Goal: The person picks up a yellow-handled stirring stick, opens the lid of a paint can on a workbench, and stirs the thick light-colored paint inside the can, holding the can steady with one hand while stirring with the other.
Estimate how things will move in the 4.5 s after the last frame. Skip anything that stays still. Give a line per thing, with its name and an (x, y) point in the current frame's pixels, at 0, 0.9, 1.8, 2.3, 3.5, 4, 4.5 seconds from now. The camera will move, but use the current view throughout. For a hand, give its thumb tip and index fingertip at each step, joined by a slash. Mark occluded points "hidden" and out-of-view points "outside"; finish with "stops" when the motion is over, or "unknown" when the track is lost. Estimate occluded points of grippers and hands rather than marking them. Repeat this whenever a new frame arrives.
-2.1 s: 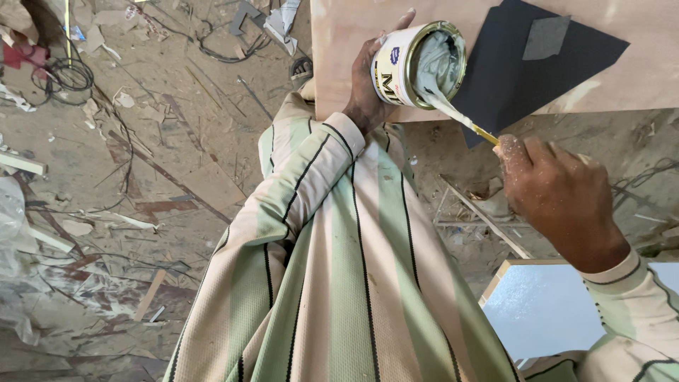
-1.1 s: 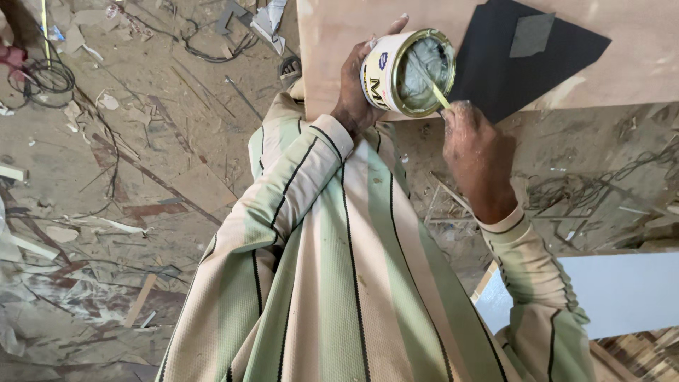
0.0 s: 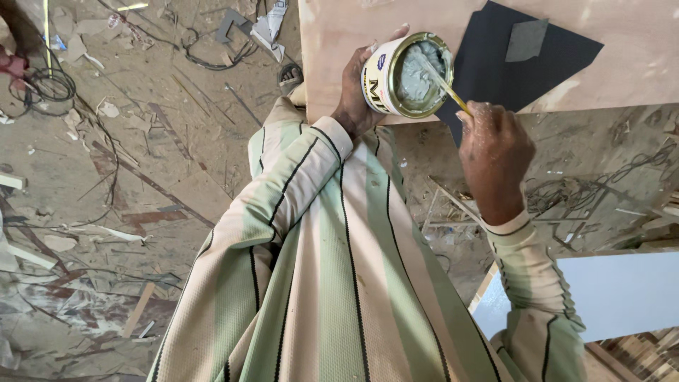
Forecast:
white paint can with gold rim: (407, 75) (397, 78) (397, 66) (402, 82) (395, 86) (394, 76) (396, 70)
yellow-handled stirring stick: (454, 97) (451, 121) (453, 70) (444, 96) (419, 118) (443, 105) (451, 74)
left hand: (371, 42)/(411, 26) (366, 42)/(402, 27) (367, 27)/(407, 8) (374, 40)/(407, 14) (362, 47)/(399, 24) (357, 46)/(388, 22) (357, 39)/(391, 17)
right hand: (463, 117)/(473, 109) (468, 144)/(473, 132) (476, 93)/(480, 82) (473, 110)/(474, 107) (433, 129)/(431, 124) (456, 123)/(459, 118) (468, 92)/(471, 87)

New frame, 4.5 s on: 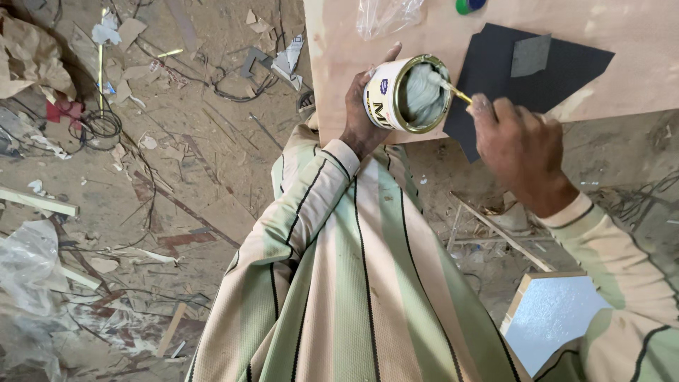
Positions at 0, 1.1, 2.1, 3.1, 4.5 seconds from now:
yellow-handled stirring stick: (460, 95) (455, 115) (432, 135) (450, 124) (449, 108)
left hand: (368, 70)/(400, 47) (357, 69)/(383, 55) (365, 74)/(403, 45) (377, 72)/(409, 45) (357, 74)/(386, 45)
right hand: (479, 111)/(482, 107) (472, 132)/(476, 125) (438, 147)/(433, 149) (471, 138)/(479, 140) (461, 132)/(468, 138)

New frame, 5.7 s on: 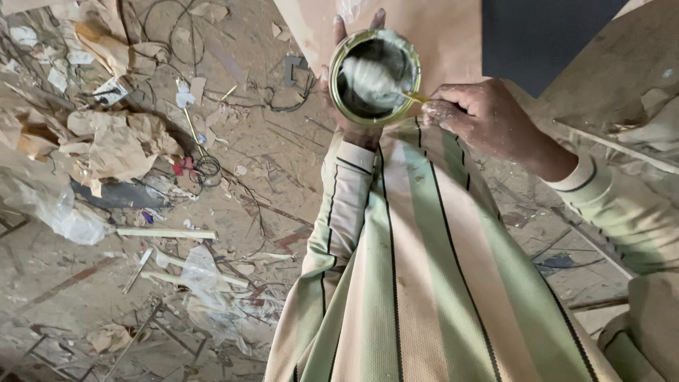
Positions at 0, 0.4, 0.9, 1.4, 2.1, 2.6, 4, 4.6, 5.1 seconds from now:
white paint can with gold rim: (375, 77) (386, 73) (409, 90) (423, 80) (411, 72) (409, 89) (508, 92) (457, 73) (449, 51)
yellow-handled stirring stick: (415, 98) (428, 54) (445, 90) (455, 45) (448, 85) (460, 99) (615, 75) (510, 87) (569, 63)
left hand: (320, 76)/(344, 18) (334, 60)/(365, 14) (369, 55)/(402, 55) (385, 51)/(421, 26) (353, 58)/(383, 43) (361, 73)/(389, 29) (450, 104)/(469, 48) (397, 74)/(423, 13) (392, 47)/outside
right hand: (430, 114)/(429, 114) (461, 69)/(467, 70) (510, 76)/(511, 68) (528, 39)/(528, 26) (465, 93)/(464, 86) (495, 111)/(497, 107) (667, 86)/outside (525, 98)/(529, 87) (583, 77)/(588, 72)

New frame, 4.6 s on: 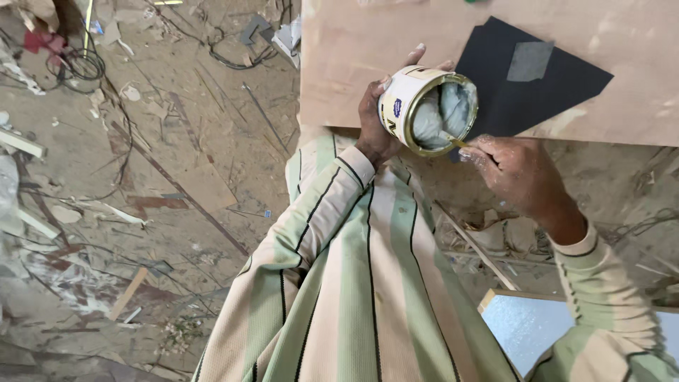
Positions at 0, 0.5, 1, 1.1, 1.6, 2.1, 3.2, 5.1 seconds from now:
white paint can with gold rim: (426, 110) (427, 91) (434, 76) (435, 75) (432, 93) (422, 68) (429, 84) (417, 69)
yellow-handled stirring stick: (458, 142) (510, 141) (589, 162) (556, 142) (473, 111) (472, 111) (472, 92) hidden
left hand: (384, 81)/(426, 47) (390, 57)/(431, 35) (394, 41)/(439, 13) (394, 42)/(441, 14) (399, 51)/(443, 35) (380, 32)/(424, 8) (398, 45)/(439, 29) (387, 32)/(418, 37)
right hand: (465, 156)/(469, 149) (514, 155)/(517, 154) (594, 184)/(596, 185) (572, 170)/(576, 165) (491, 128)/(502, 124) (482, 125)/(484, 122) (493, 107)/(497, 107) unknown

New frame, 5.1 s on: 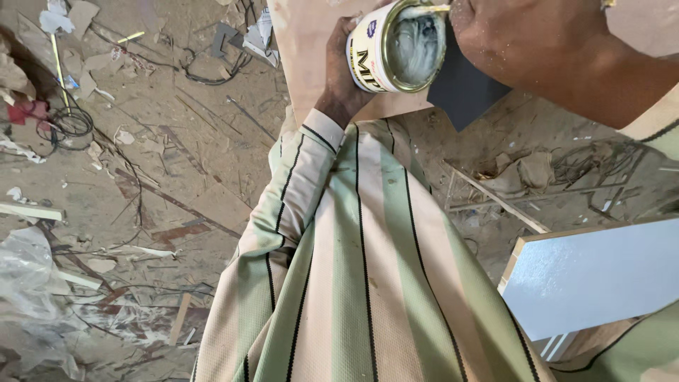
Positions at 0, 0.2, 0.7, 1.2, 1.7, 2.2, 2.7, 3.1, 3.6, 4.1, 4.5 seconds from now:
white paint can with gold rim: (397, 47) (391, 43) (380, 57) (365, 60) (332, 74) (362, 91) (359, 90) (347, 83) (370, 91) (363, 90) (375, 89)
yellow-handled stirring stick: hidden (449, 26) (412, 87) (418, 65) (367, 105) (416, 130) (429, 101) (380, 100) (426, 65) (403, 115) (436, 91)
left hand: (355, 17)/(390, 12) (342, 8)/outside (318, 27)/(352, 12) (317, 33)/outside (282, 42)/outside (320, 54)/(360, 23) (312, 58)/(357, 24) (301, 60)/(330, 40) (329, 62)/(364, 38) (312, 63)/(348, 22) (324, 67)/(354, 45)

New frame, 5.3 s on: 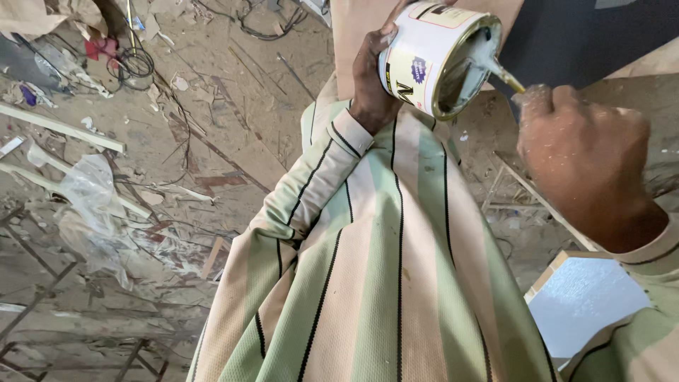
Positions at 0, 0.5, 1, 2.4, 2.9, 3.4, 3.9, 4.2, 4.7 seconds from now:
white paint can with gold rim: (438, 59) (448, 67) (452, 73) (446, 66) (447, 59) (448, 48) (451, 42) (464, 29) outside
yellow-handled stirring stick: (510, 81) (507, 69) (495, 89) (532, 68) (527, 64) (537, 39) (524, 22) (507, 35) outside
left hand: (383, 31)/(416, 10) (391, 36)/(427, 23) (404, 38)/(442, 7) (396, 34)/(436, 1) (395, 30)/outside (395, 18)/outside (393, 11)/outside outside outside
right hand: (538, 104)/(548, 112) (525, 90)/(541, 97) (525, 104)/(544, 105) (550, 113)/(568, 95) (554, 96)/(568, 93) (564, 66)/(573, 64) (553, 46)/(564, 44) (530, 56)/(541, 47) outside

